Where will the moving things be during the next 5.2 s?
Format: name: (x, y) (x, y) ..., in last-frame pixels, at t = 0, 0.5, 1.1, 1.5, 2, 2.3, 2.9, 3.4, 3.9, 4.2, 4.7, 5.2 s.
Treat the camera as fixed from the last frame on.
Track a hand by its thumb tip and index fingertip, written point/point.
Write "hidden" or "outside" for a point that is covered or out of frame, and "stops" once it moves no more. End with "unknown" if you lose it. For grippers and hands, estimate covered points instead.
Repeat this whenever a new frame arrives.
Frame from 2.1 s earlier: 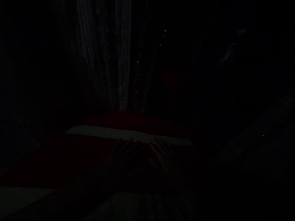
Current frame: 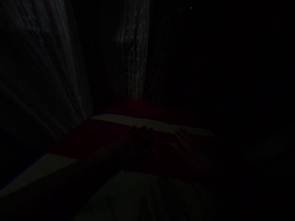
right hand: (172, 144)/(173, 134) (170, 147)/(168, 133) (166, 151)/(165, 135) (167, 149)/(166, 135) (166, 148)/(166, 134) (166, 149)/(167, 133) (166, 150)/(166, 135) stops

